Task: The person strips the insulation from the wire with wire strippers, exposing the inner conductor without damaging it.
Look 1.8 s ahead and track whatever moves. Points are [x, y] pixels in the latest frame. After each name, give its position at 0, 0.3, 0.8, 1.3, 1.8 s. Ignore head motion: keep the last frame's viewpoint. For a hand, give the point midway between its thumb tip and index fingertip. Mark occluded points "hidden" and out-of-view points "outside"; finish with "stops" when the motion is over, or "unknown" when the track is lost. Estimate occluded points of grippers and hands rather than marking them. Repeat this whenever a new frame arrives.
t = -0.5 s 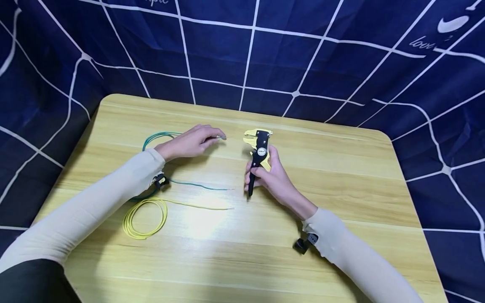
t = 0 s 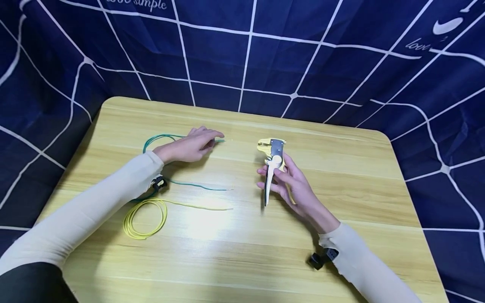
yellow and black wire stripper: [274, 165] [286, 169] [305, 176] [319, 184] [324, 189]
left hand: [224, 142] [223, 143] [222, 141] [220, 154] [211, 171]
right hand: [281, 157] [293, 166] [316, 176] [331, 186] [337, 191]

